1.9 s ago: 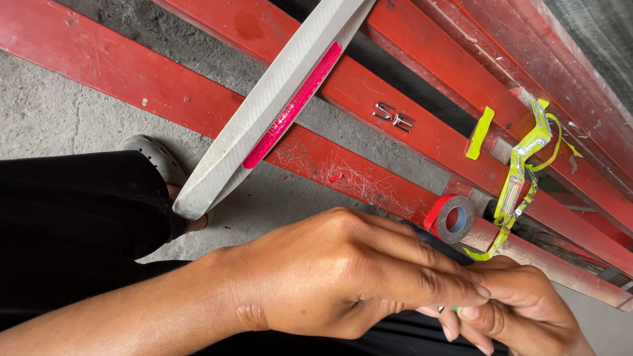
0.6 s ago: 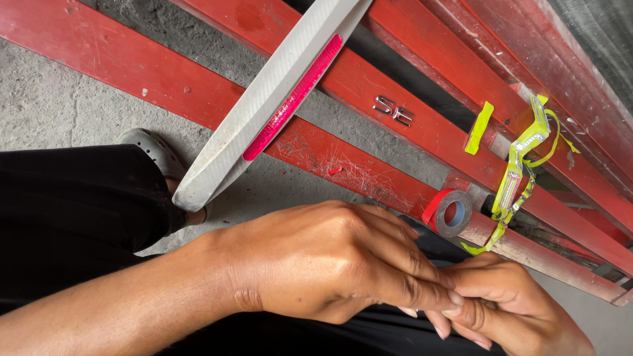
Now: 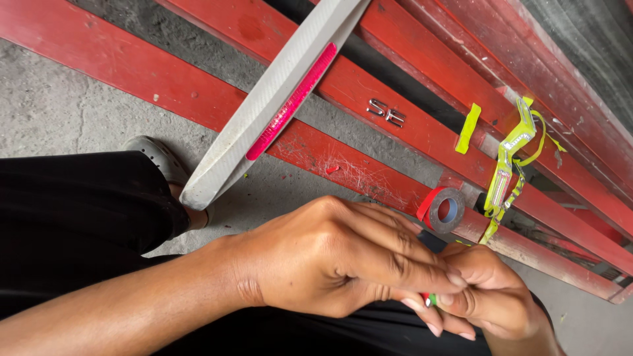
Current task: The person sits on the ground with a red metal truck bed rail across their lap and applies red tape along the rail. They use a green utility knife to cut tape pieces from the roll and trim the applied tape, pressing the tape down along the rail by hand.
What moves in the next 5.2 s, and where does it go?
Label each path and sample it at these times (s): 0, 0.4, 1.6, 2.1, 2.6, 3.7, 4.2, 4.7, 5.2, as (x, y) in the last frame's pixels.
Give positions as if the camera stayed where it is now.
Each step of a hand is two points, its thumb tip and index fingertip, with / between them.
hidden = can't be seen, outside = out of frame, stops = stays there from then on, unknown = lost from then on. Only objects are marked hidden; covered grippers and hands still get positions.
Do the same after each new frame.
green utility knife: (433, 300) (435, 297) (437, 341) (436, 322) (431, 335) (459, 266) (449, 266) (440, 264) (442, 270)
small chrome letter with red tape backing: (425, 298) (428, 291) outside (441, 330) (446, 352) (412, 228) (421, 243) (414, 245) (407, 248)
left hand: (407, 303)/(447, 290) (413, 298)/(451, 279) outside/(478, 350) (412, 332)/(471, 321) outside/(464, 342) (403, 253)/(433, 197) (411, 263)/(449, 222) (408, 260)/(438, 228) (401, 272)/(418, 230)
right hand: (450, 292)/(419, 310) (453, 290)/(422, 308) (446, 332)/(416, 343) (450, 312)/(408, 323) (442, 333)/(408, 343) (451, 280)/(452, 228) (474, 283)/(441, 254) (464, 288)/(431, 249) (448, 286)/(429, 258)

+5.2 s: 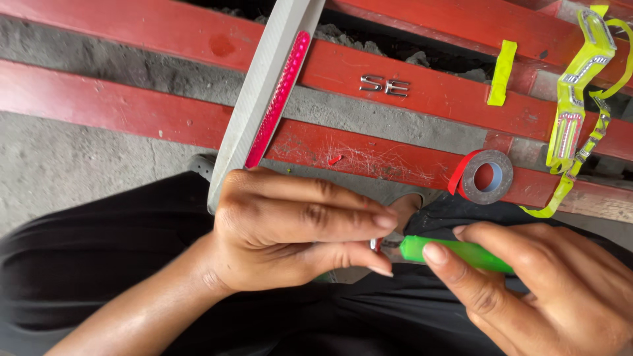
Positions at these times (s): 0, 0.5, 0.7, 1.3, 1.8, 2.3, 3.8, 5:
green utility knife: (455, 254) (452, 250) (454, 246) (464, 261) (451, 247) (440, 251) (459, 296) (460, 207)
small chrome letter with red tape backing: (377, 244) (380, 245) (380, 241) (384, 235) (395, 245) hidden (380, 216) (426, 236)
left hand: (376, 270)/(383, 224) (373, 271)/(378, 231) (374, 267)/(382, 228) (380, 262)/(386, 219) (396, 267)/(405, 234) (395, 271)/(408, 240) (382, 231)/(394, 204) (414, 262)/(436, 227)
right hand: (473, 270)/(428, 245) (444, 247)/(436, 241) (433, 253)/(438, 234) (465, 267)/(450, 236) (463, 247)/(460, 217) (456, 251)/(449, 223) (487, 268)/(453, 293) (445, 226)/(415, 216)

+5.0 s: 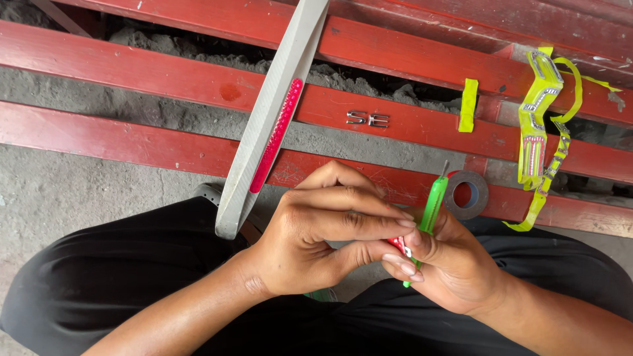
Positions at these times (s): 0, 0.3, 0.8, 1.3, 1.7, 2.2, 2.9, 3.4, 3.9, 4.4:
green utility knife: (429, 220) (436, 211) (445, 205) (445, 206) (452, 214) (452, 217) (439, 221) (437, 233) (460, 254) (487, 242)
small chrome letter with red tape backing: (401, 244) (397, 232) (388, 233) (381, 230) (384, 239) (391, 251) (376, 251) (381, 262) (400, 297) (422, 285)
left hand: (390, 266)/(404, 235) (377, 240)/(381, 226) (350, 237)/(360, 221) (347, 246)/(346, 224) (342, 247)/(341, 239) (334, 248)/(342, 248) (352, 255)/(345, 246) (369, 268)/(364, 266) (375, 310)/(374, 304) (370, 310)/(374, 268)
right hand: (418, 236)/(394, 230) (412, 229)/(383, 225) (405, 228)/(385, 227) (402, 231)/(384, 223) (405, 245)/(385, 232) (411, 255)/(388, 245) (392, 251)/(375, 244) (385, 260)/(375, 263) (401, 293)/(395, 303) (430, 279)/(405, 278)

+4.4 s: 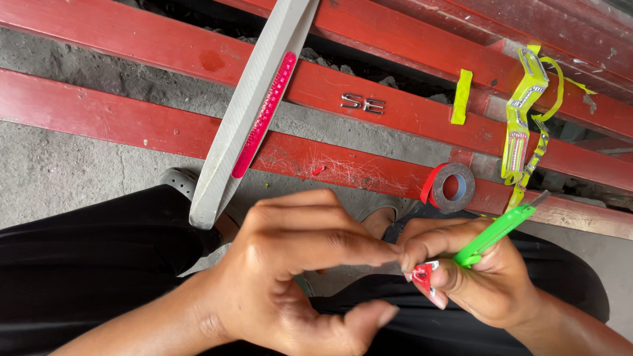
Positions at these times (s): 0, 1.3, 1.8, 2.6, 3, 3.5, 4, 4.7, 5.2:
green utility knife: (494, 233) (472, 236) (470, 276) (533, 269) (526, 253) (454, 219) (435, 219) (443, 212) (395, 188)
small chrome letter with red tape backing: (424, 277) (409, 276) (405, 306) (444, 283) (441, 265) (415, 238) (376, 217) (370, 215) (350, 174)
left hand: (383, 307)/(393, 259) (393, 272)/(382, 258) (381, 299)/(370, 281) (346, 266)/(373, 248) (360, 262)/(380, 239) (386, 258)/(398, 233) (370, 209)/(380, 201) (369, 229)/(378, 192) (345, 188)/(353, 163)
right hand: (436, 271)/(404, 270) (416, 275)/(401, 286) (410, 313)/(398, 302) (453, 290)/(431, 270) (453, 272)/(427, 252) (438, 236)/(410, 236) (418, 219)/(385, 233) (390, 220)/(385, 225) (374, 203)/(366, 186)

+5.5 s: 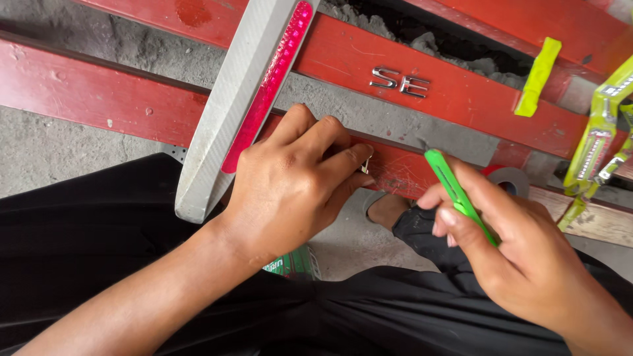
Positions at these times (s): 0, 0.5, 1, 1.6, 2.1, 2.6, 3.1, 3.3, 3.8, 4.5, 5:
green utility knife: (458, 196) (398, 181) (388, 171) (386, 170) (387, 172) (382, 169) (378, 172) (376, 169) (373, 170) (437, 187) (496, 203)
small chrome letter with red tape backing: (365, 165) (369, 156) (368, 152) (367, 152) (368, 151) (366, 152) (367, 158) (367, 160) (368, 165) (366, 170) (364, 173)
left hand: (360, 178)/(366, 153) (361, 163)/(377, 138) (359, 160)/(373, 141) (352, 159)/(374, 137) (358, 163)/(370, 138) (351, 165)/(367, 140) (344, 160)/(367, 143) (343, 162)/(369, 142) (344, 165)/(372, 149) (334, 171)/(354, 153) (360, 180)/(364, 158)
right hand: (447, 219)/(434, 170) (426, 212)/(409, 170) (415, 201)/(398, 162) (430, 208)/(401, 161) (425, 202)/(401, 163) (423, 205)/(396, 165) (429, 218)/(394, 169) (428, 222)/(394, 169) (436, 226)/(392, 172) (426, 205)/(429, 204) (490, 213)/(472, 166)

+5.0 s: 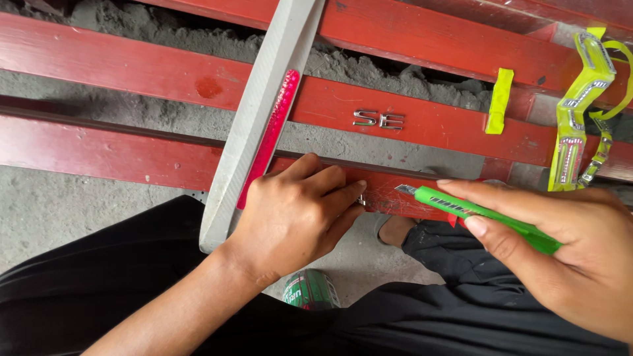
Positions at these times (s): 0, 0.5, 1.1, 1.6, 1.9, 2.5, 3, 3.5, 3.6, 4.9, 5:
green utility knife: (480, 216) (452, 201) (395, 220) (389, 215) (385, 212) (380, 208) (383, 208) (384, 209) (379, 208) (387, 205) (389, 202)
left hand: (358, 207)/(359, 188) (361, 213)/(356, 197) (358, 214)/(355, 196) (356, 217)/(348, 206) (356, 217)/(348, 211) (353, 219)/(340, 211) (346, 207)/(341, 209) (350, 213)/(343, 208) (354, 215)/(341, 209) (355, 201)/(362, 187) (357, 200)/(365, 184)
right hand: (476, 224)/(455, 185) (454, 215)/(444, 184) (425, 240)/(406, 214) (421, 232)/(398, 213) (420, 231)/(394, 212) (423, 231)/(389, 207) (442, 240)/(397, 209) (445, 253)/(405, 207) (432, 250)/(399, 206) (429, 228)/(398, 198) (427, 227)/(396, 195)

